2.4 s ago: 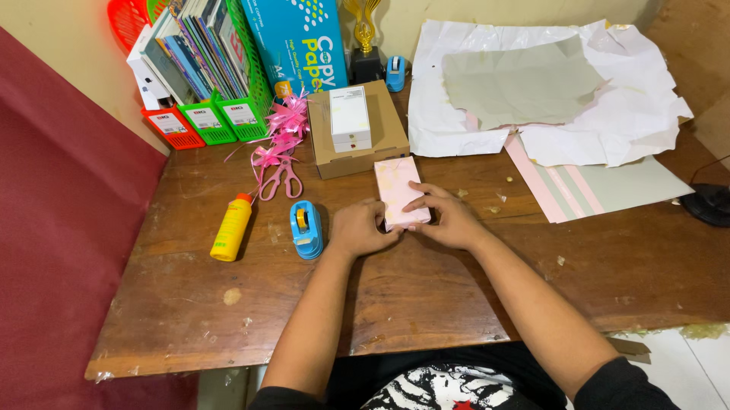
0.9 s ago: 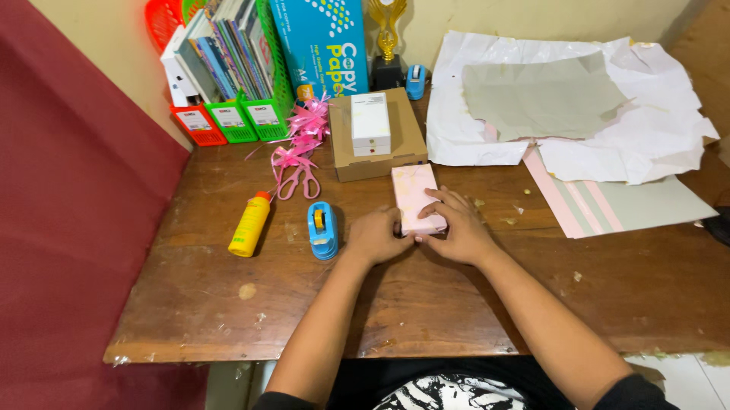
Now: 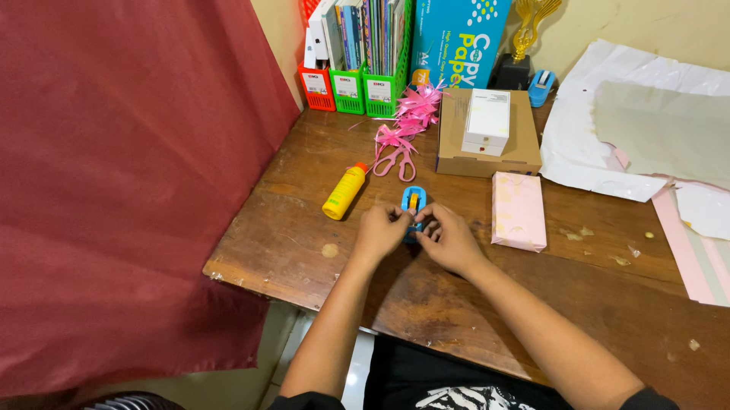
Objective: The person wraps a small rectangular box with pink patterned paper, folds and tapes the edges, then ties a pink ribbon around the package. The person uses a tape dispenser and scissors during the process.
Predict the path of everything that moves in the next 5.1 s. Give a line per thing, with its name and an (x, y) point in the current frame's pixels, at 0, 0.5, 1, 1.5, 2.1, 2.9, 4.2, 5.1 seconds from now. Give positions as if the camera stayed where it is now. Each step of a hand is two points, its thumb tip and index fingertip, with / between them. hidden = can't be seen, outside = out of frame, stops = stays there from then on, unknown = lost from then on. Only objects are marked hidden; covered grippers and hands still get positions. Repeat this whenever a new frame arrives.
piece of clear tape: hidden (409, 218) (405, 230) (406, 240) (405, 239) (405, 238) hidden hidden
left hand: (410, 212)/(404, 217) (406, 213)/(404, 221) (405, 230)/(402, 242) (407, 242)/(402, 256) (408, 242)/(401, 254) (407, 243)/(402, 256) (505, 237)/(507, 204) (518, 241)/(508, 226)
right hand: (418, 236)/(421, 220) (411, 237)/(416, 220) (415, 234)/(406, 214) (406, 236)/(407, 218) (406, 236)/(401, 218) (407, 238)/(401, 219) (523, 258)/(527, 224) (526, 245)/(526, 227)

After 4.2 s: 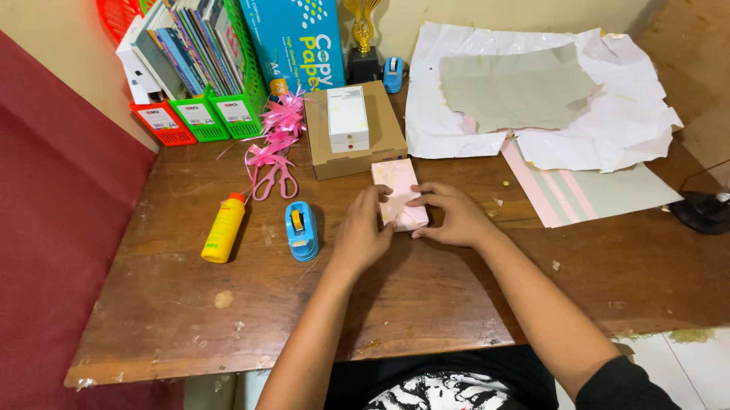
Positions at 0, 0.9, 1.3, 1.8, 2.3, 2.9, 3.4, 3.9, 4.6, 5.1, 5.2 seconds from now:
piece of clear tape: hidden hidden (408, 223) (411, 221) (391, 218) (396, 219) (398, 220) (398, 215) hidden hidden hidden
left hand: (393, 225)/(385, 194) (404, 226)/(390, 215) (410, 236)/(403, 230) (411, 231)/(409, 226) (405, 232)/(388, 212) (405, 230)/(387, 223) (404, 232)/(385, 230) (403, 240)/(394, 207) (394, 211)/(391, 206) stops
right hand: (416, 238)/(410, 206) (415, 226)/(409, 209) (415, 223)/(410, 214) (421, 210)/(418, 208) (414, 214)/(414, 211) (411, 214)/(414, 210) (411, 213)/(415, 211) (409, 212)/(414, 209) (412, 212)/(414, 208) stops

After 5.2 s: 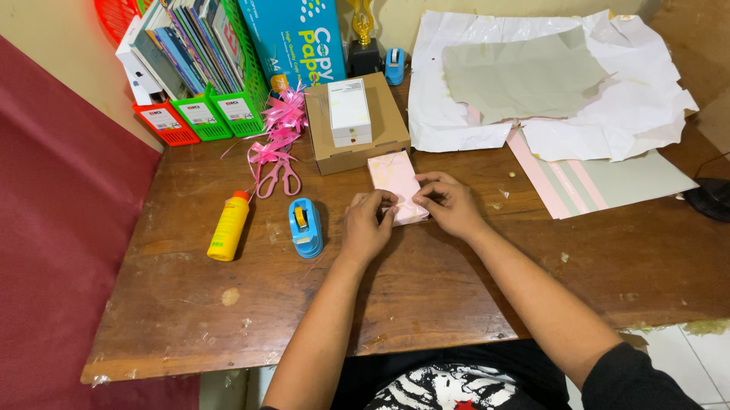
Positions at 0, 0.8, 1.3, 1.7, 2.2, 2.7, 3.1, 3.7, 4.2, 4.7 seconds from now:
left hand: (395, 210)/(392, 202) (385, 206)/(379, 188) (386, 206)/(382, 189) (386, 204)/(380, 189) (386, 205)/(381, 189) (385, 202)/(381, 191) (382, 200)/(381, 191) (380, 201)/(380, 190) (401, 231)/(394, 187) (399, 230)/(395, 188)
right hand: (417, 199)/(417, 196) (417, 207)/(418, 205) (414, 207)/(415, 203) (414, 207)/(415, 203) (414, 205)/(415, 166) (416, 206)/(416, 177) (417, 193)/(412, 180) (417, 197)/(410, 191) (411, 234)/(402, 196) (410, 231)/(403, 198)

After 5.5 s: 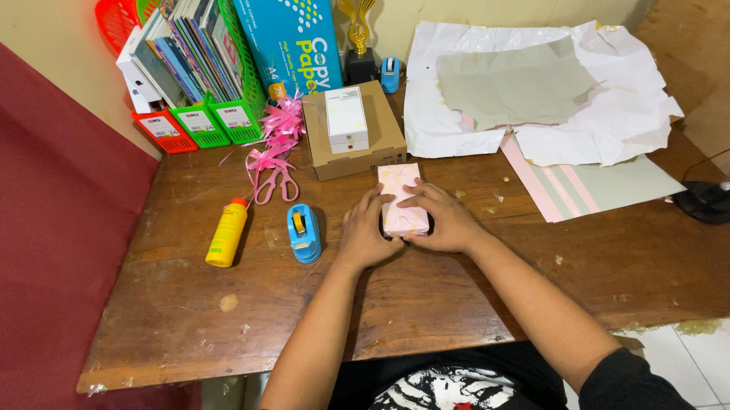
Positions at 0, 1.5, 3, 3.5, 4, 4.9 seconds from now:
left hand: (400, 239)/(390, 198) (399, 221)/(388, 199) stops
right hand: (408, 240)/(400, 208) (406, 220)/(400, 209) stops

